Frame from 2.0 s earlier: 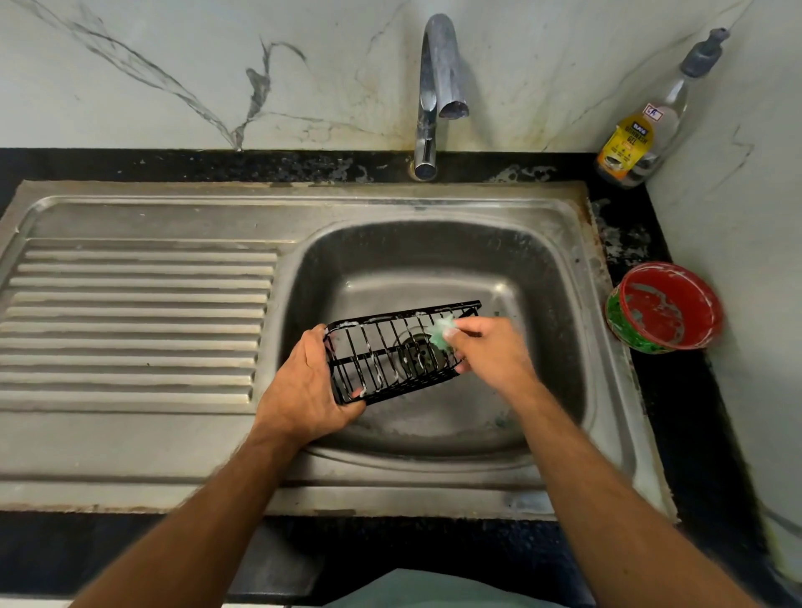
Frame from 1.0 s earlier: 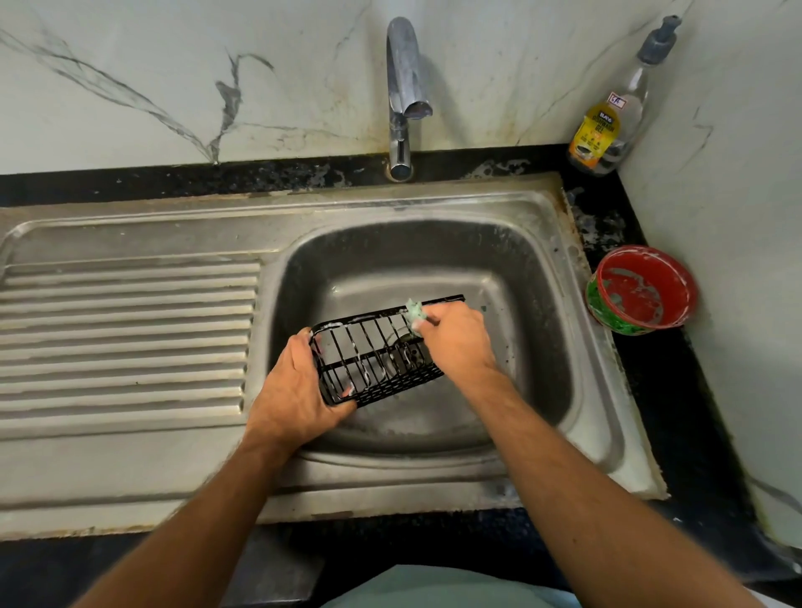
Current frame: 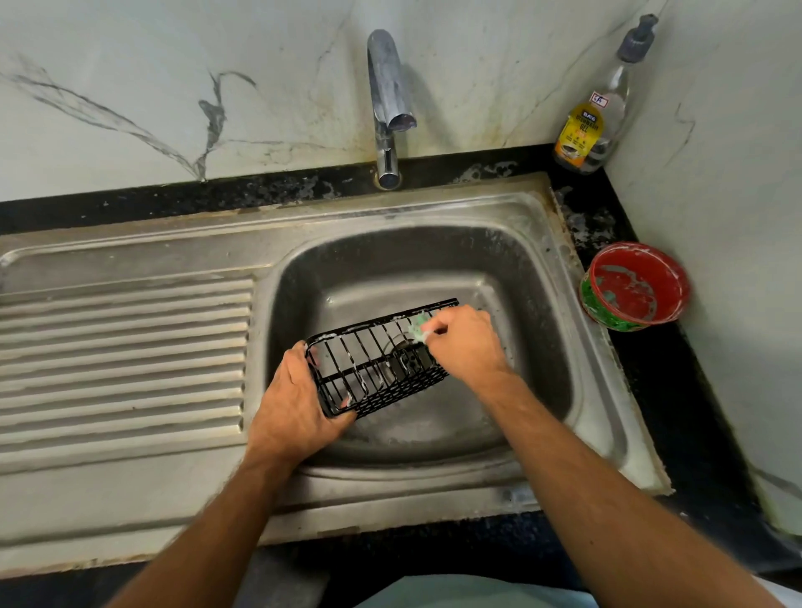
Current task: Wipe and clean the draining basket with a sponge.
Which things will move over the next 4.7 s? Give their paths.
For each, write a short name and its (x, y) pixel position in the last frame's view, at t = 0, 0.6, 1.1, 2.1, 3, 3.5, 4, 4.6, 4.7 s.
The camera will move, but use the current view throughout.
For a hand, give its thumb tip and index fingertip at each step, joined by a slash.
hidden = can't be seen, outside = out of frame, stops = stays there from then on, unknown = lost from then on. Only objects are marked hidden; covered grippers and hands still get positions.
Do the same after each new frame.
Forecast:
black wire draining basket: (380, 359) (385, 362) (385, 362) (388, 362) (391, 360) (391, 358) (378, 365) (364, 373) (363, 378)
small green sponge: (419, 328) (436, 355) (439, 327) (457, 360) (462, 338) (465, 337) (440, 357) (386, 372) (386, 388)
left hand: (356, 411)/(306, 343) (353, 412)/(308, 345) (354, 412)/(311, 344) (349, 410)/(313, 349) (355, 402)/(316, 340) (353, 403)/(313, 342) (355, 395)/(294, 324) (350, 401)/(321, 341) (351, 403)/(319, 344)
right hand: (437, 338)/(420, 337) (443, 364)/(438, 349) (442, 332)/(436, 320) (465, 366)/(457, 361) (473, 336)/(464, 340) (473, 343)/(461, 330) (439, 367)/(432, 345) (394, 375)/(376, 358) (388, 391)/(380, 366)

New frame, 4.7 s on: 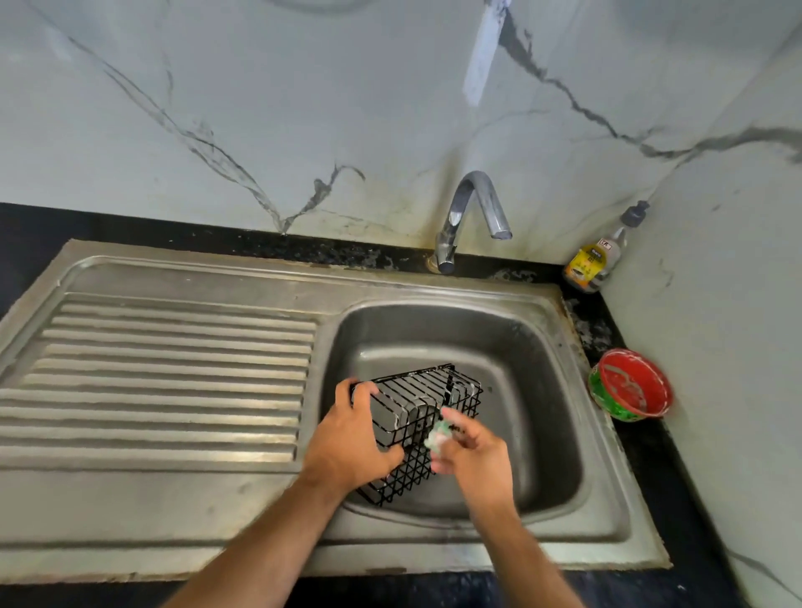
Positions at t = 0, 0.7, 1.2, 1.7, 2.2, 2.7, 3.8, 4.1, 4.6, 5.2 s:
black wire draining basket: (412, 426) (404, 410) stops
small green sponge: (439, 436) (406, 400) (421, 402) (421, 395) (463, 377) (429, 387) (405, 408) (442, 394) (457, 389) (460, 385)
left hand: (401, 447)/(375, 389) (399, 414)/(374, 368) (379, 408)/(375, 375) (374, 405)/(371, 377) (376, 399)/(369, 368) stops
right hand: (439, 439)/(437, 415) (406, 402)/(404, 387) (419, 410)/(417, 388) (420, 398)/(415, 384) (462, 378)/(462, 370) (438, 383)/(434, 373) (410, 417)/(400, 411) (436, 402)/(427, 394) (457, 392)/(450, 384) (457, 391)/(451, 381)

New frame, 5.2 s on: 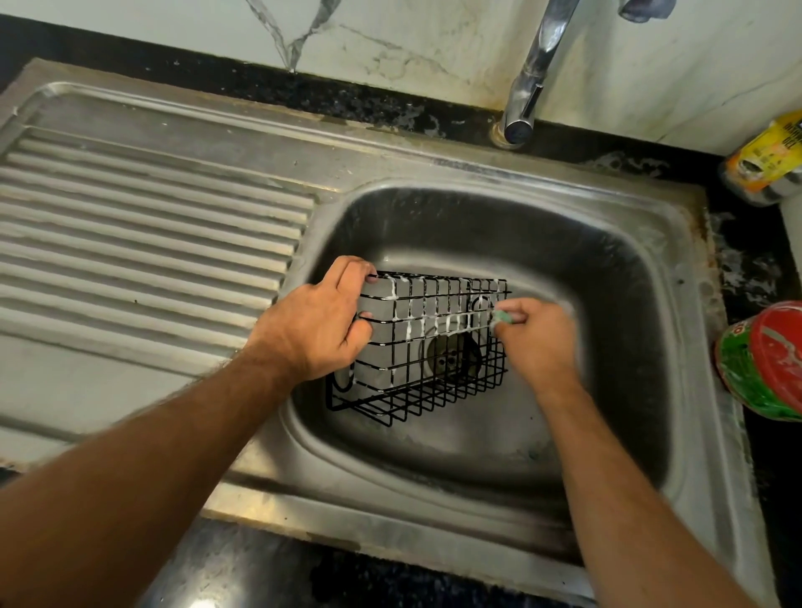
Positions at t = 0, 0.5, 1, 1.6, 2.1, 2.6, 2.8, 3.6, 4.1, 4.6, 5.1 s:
small green sponge: (504, 316) (448, 346) (445, 348) (399, 358) (466, 344) (429, 358) (397, 362) (443, 353) (475, 341) (461, 359) (425, 382)
right hand: (498, 323)/(492, 307) (443, 351)/(433, 342) (447, 355)/(435, 329) (395, 364)/(403, 370) (464, 348)/(464, 349) (432, 362)/(419, 357) (401, 365)/(395, 357) (441, 359)/(440, 352) (462, 349)/(464, 349) (460, 371)/(457, 363) (433, 388)/(426, 379)

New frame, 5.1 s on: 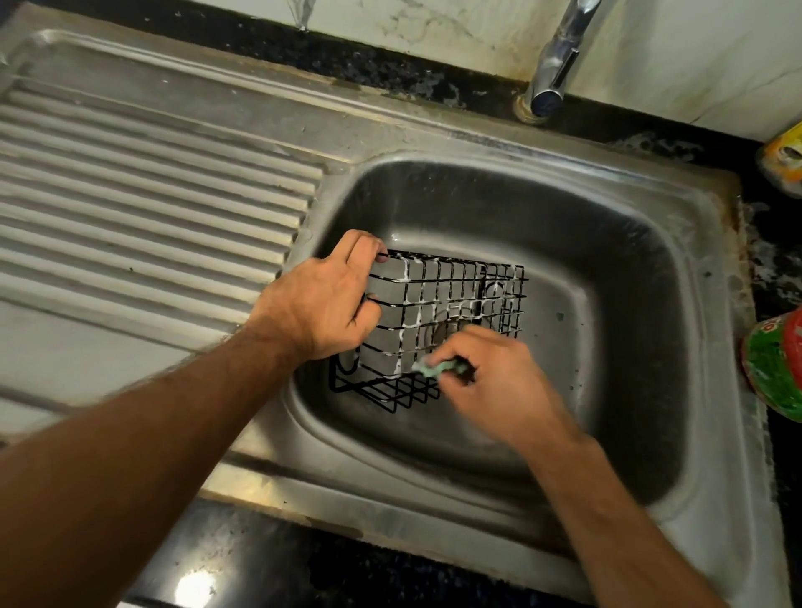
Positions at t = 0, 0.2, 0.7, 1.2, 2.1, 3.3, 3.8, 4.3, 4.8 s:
small green sponge: (434, 367) (467, 353) (480, 349) (488, 344) (469, 372) (460, 368) (411, 392) (424, 385) (446, 377)
right hand: (441, 374)/(435, 364) (453, 362)/(450, 352) (480, 355)/(481, 350) (478, 350)/(474, 349) (465, 377)/(459, 365) (450, 373)/(450, 369) (416, 399)/(415, 392) (426, 391)/(434, 392) (450, 380)/(460, 378)

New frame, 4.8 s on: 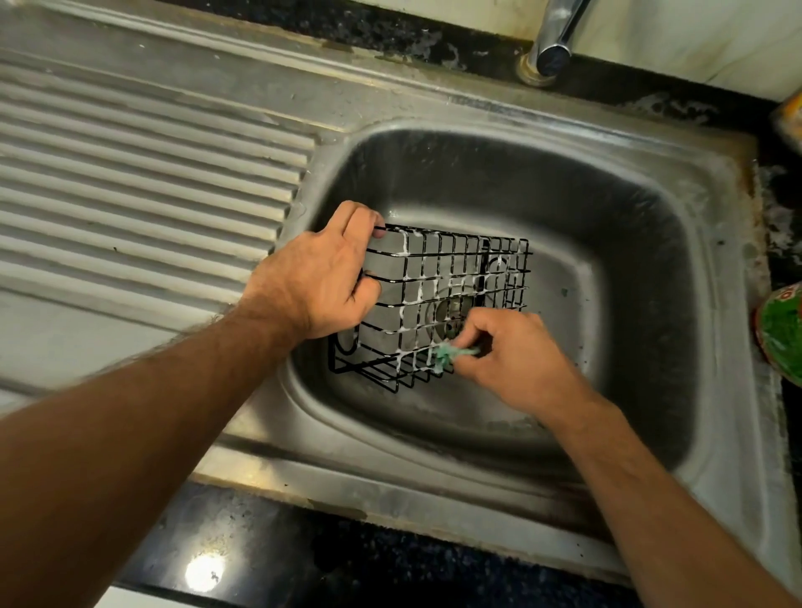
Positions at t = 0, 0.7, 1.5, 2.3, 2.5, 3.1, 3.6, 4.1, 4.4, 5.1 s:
black wire draining basket: (426, 302) (427, 304) (425, 304) (450, 301) (440, 334) (439, 348) (440, 346) (464, 292) (459, 283) (498, 283)
small green sponge: (449, 355) (470, 354) (422, 381) (503, 326) (488, 345) (458, 357) (547, 361) (637, 280) (601, 319) outside
left hand: (371, 272)/(375, 225) (383, 267)/(374, 231) (394, 281)/(369, 251) (373, 262)/(362, 277) (349, 285)/(354, 296) (353, 306)/(365, 303) (329, 326)/(356, 310) (355, 299)/(350, 251) (371, 208)/(386, 216) (520, 218)/(493, 176)
right hand: (453, 358)/(463, 356) (463, 356)/(473, 352) (413, 380)/(407, 366) (503, 339)/(507, 310) (489, 351)/(489, 335) (459, 359)/(459, 363) (558, 356)/(550, 347) (638, 294)/(646, 275) (597, 332)/(598, 313) outside

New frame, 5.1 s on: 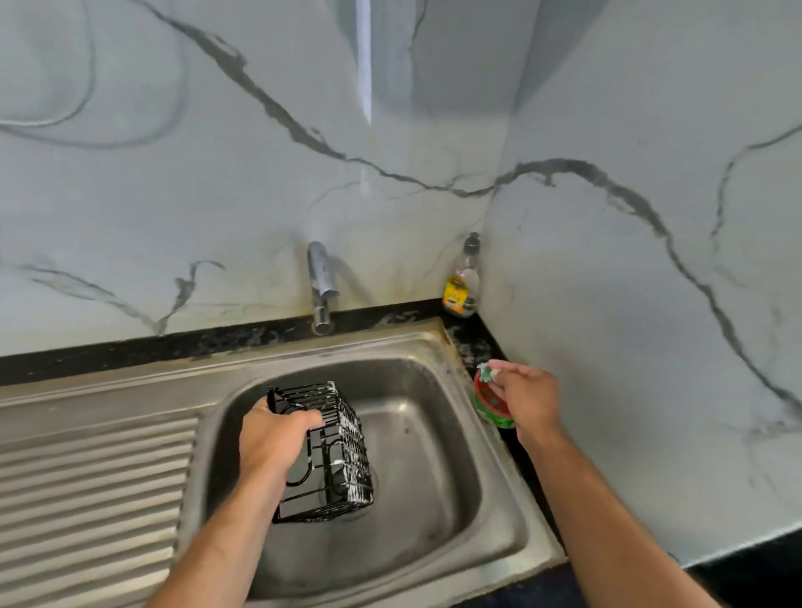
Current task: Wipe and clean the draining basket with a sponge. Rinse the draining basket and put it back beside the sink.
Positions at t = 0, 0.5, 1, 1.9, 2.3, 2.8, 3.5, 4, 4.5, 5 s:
black wire draining basket: (323, 454) (366, 445) (333, 427) (335, 405) (330, 404) (338, 413) (362, 393) (345, 389) (331, 394) (334, 397)
small green sponge: (486, 372) (496, 387) (506, 395) stops
left hand: (319, 419)/(300, 405) (374, 413)/(359, 394) (346, 419)/(332, 361) (343, 396)/(337, 355) (336, 386)/(339, 356) (351, 380)/(338, 348) (374, 375)/(336, 355) (328, 348)/(312, 369) (277, 337)/(308, 361) (278, 338)/(289, 366)
right hand: (494, 373)/(488, 364) (504, 390)/(499, 379) (413, 383)/(402, 364) (312, 320)/(312, 322) (332, 337)/(324, 334) (349, 365)/(348, 340) (381, 358)/(371, 337) (354, 339)/(346, 319) (326, 345)/(321, 324) (310, 331)/(323, 345)

